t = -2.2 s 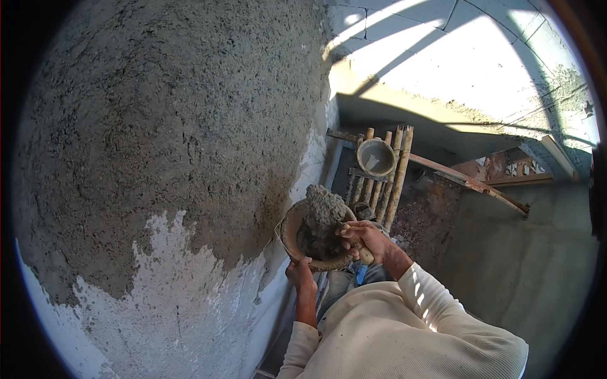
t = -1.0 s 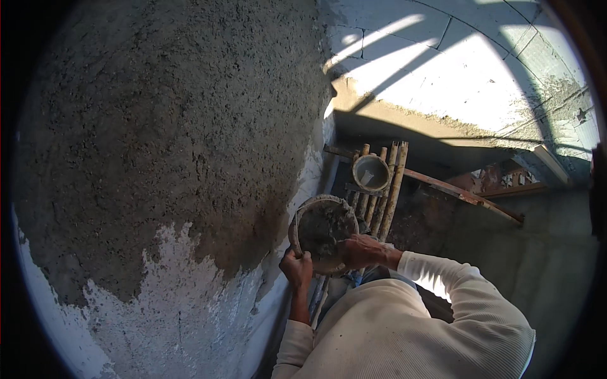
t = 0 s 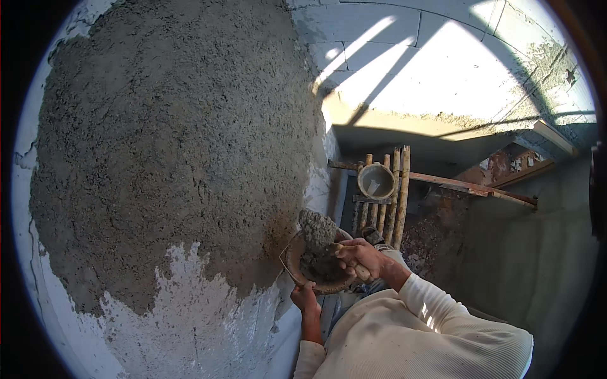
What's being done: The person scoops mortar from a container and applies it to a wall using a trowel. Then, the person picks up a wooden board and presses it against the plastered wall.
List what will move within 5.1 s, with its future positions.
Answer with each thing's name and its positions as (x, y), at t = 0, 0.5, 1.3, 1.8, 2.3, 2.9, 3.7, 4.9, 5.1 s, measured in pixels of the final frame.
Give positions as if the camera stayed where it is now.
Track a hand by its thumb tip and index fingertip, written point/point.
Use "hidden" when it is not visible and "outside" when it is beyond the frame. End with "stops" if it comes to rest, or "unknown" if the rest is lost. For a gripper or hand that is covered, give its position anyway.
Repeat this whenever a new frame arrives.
mortar bucket with wire handle: (320, 261) (290, 296) (330, 226) (333, 236) (311, 266) (296, 295) (318, 231) (349, 239) (353, 232)
wooden-handled steel trowel: (331, 245) (442, 86) (344, 231) (343, 259) (350, 156) (253, 183) (333, 246) (377, 176) (379, 171)
left hand: (312, 282)/(311, 280) (297, 319)/(290, 316) (316, 248)/(314, 252) (317, 262)/(316, 259) (303, 290)/(301, 289) (297, 315)/(294, 314) (301, 252)/(300, 257) (343, 254)/(342, 252) (346, 246)/(345, 245)
right hand: (339, 251)/(338, 254) (419, 91)/(418, 95) (354, 240)/(356, 236) (349, 269)/(346, 269) (363, 174)/(353, 168) (274, 205)/(269, 191) (358, 258)/(350, 250) (373, 185)/(375, 185) (376, 183)/(378, 183)

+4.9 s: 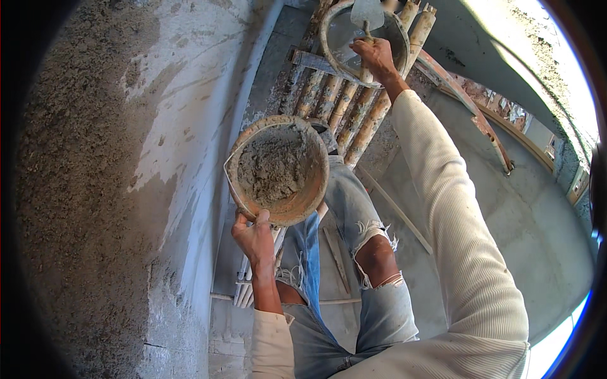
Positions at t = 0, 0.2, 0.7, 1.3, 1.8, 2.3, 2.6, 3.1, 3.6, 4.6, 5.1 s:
mortar bucket with wire handle: (278, 170) (288, 156) (294, 114) (294, 128) (290, 216) (213, 319) (223, 350) (234, 351) (228, 362) outside outside
wooden-handled steel trowel: (367, 28) (379, 22) (371, 72) (426, 49) (332, 173) (230, 324) (247, 331) (227, 357) (221, 374) outside (299, 369)
small translucent plastic cup: (352, 49) (365, 39) (340, 134) (378, 79) (377, 45) stops
left hand: (263, 211)/(261, 202) (269, 195)/(268, 190) (271, 160)/(270, 154) (271, 175)/(271, 169) (262, 273)/(254, 262) (231, 342)/(223, 336) (235, 357)/(232, 356) (244, 358)/(241, 352) (237, 363)/(235, 356) outside outside
right hand: (353, 42)/(353, 43) (365, 43)/(365, 44) (366, 128)/(363, 127) (409, 101)/(403, 98) (348, 195)/(350, 173) (281, 342)/(285, 336) (276, 345)/(285, 336) (254, 370)/(253, 362) outside outside (294, 369)/(285, 362)

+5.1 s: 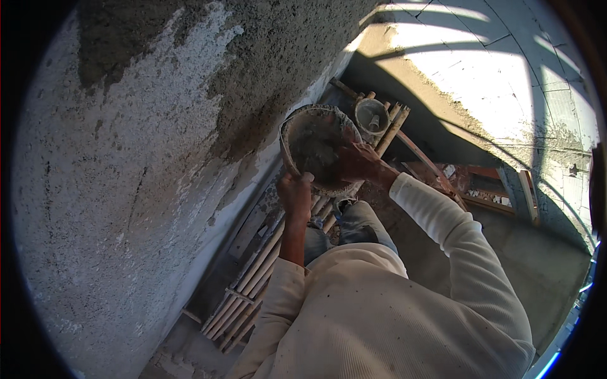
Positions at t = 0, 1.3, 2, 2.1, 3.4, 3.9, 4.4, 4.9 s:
mortar bucket with wire handle: (321, 149) (314, 148) (323, 150) (323, 149) (329, 129) (309, 148) (265, 195) (307, 150)
wooden-handled steel trowel: (337, 156) (322, 136) (328, 148) (329, 143) (337, 151) (408, 98) (480, 76) (330, 141)
left hand: (301, 180)/(297, 180) (301, 174)/(300, 174) (307, 175)/(306, 173) (307, 174)/(306, 172) (310, 157)/(309, 158) (295, 172)/(287, 166) (260, 219)/(249, 210) (293, 176)/(289, 178)
right hand: (332, 167)/(330, 157) (337, 149)/(332, 142) (342, 166)/(342, 158) (342, 164)/(343, 156) (343, 161)/(347, 167) (410, 111)/(407, 107) (459, 58)/(458, 61) (339, 160)/(336, 157)

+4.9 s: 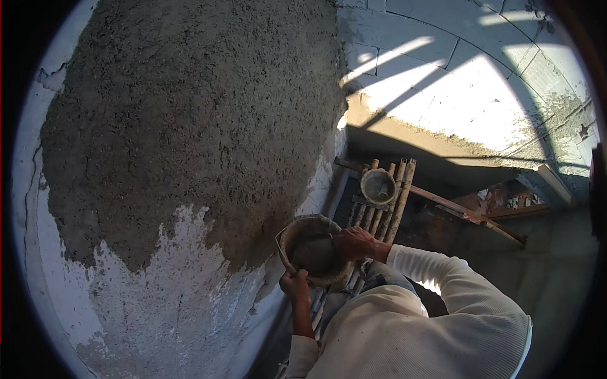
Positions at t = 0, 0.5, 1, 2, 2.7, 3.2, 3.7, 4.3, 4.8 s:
mortar bucket with wire handle: (314, 249) (330, 213) (327, 216) (290, 284) (302, 245) (303, 237) (306, 245) (296, 288) (317, 248)
wooden-handled steel trowel: (331, 238) (349, 213) (338, 227) (283, 234) (313, 231) (314, 256) (367, 211) (327, 139) (317, 251)
left hand: (304, 273)/(302, 274) (317, 237)/(315, 244) (313, 240)/(310, 239) (285, 304)/(281, 300) (291, 267)/(289, 274) (291, 262)/(290, 262) (296, 270)/(289, 265) (289, 311)/(284, 308) (302, 270)/(302, 272)
right hand: (342, 253)/(340, 250) (360, 221)/(364, 219) (351, 235)/(348, 239) (299, 256)/(296, 245) (330, 247)/(332, 241) (324, 260)/(327, 261) (375, 224)/(369, 222) (322, 159)/(326, 157) (332, 264)/(333, 259)

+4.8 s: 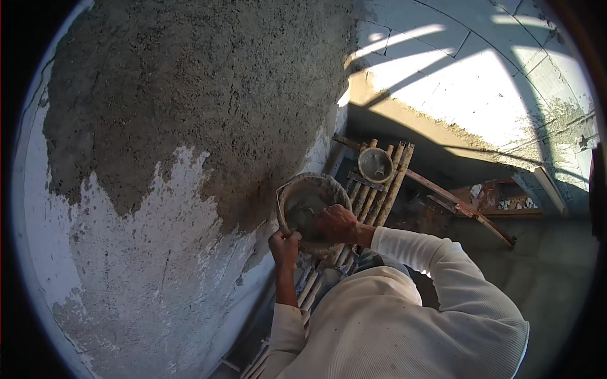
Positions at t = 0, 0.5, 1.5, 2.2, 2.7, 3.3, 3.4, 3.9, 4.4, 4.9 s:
mortar bucket with wire handle: (314, 211) (315, 183) (321, 183) (289, 258) (296, 259) (326, 181) (319, 176) (319, 173) (329, 175) (299, 192)
wooden-handled steel trowel: (314, 214) (331, 172) (334, 196) (422, 136) (313, 222) (334, 181) (331, 183) (331, 163) (337, 195) (432, 70)
left hand: (297, 233)/(296, 236) (302, 205)/(300, 212) (308, 211)/(304, 206) (280, 281)/(274, 276) (291, 278)/(284, 273) (306, 201)/(302, 208) (301, 197)/(297, 205) (301, 193)/(297, 201) (312, 201)/(309, 198) (291, 219)/(281, 212)
right hand: (328, 229)/(329, 224) (342, 193)/(343, 187) (346, 206)/(345, 213) (404, 139)/(406, 140) (323, 234)/(321, 223) (346, 199)/(349, 196) (345, 198)/(347, 194) (343, 175)/(345, 177) (346, 210)/(341, 211) (426, 78)/(419, 75)

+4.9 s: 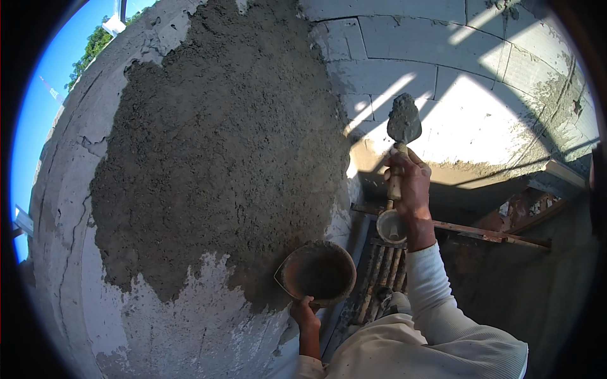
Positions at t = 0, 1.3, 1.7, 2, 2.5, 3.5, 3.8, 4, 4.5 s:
mortar bucket with wire handle: (318, 273) (308, 270) (301, 282) (296, 286) (293, 291) (303, 284) (314, 276) (313, 281) (296, 333)
wooden-handled steel trowel: (401, 142) (325, 284) (322, 278) (318, 279) (306, 293) (319, 298) (322, 296) (338, 276) (428, 208)
left hand: (312, 297)/(304, 292) (294, 290)/(294, 294) (290, 299)/(291, 304) (290, 305)/(290, 311) (288, 312)/(288, 317) (291, 311)/(293, 314) (302, 301)/(299, 300) (304, 304)/(300, 300) (288, 351)/(282, 346)
right hand: (397, 153)/(392, 150) (335, 287)/(335, 282) (337, 285)/(335, 279) (333, 284)/(330, 282) (323, 299)/(323, 295) (326, 295)/(328, 299) (332, 299)/(331, 303) (347, 286)/(344, 286) (407, 220)/(409, 215)

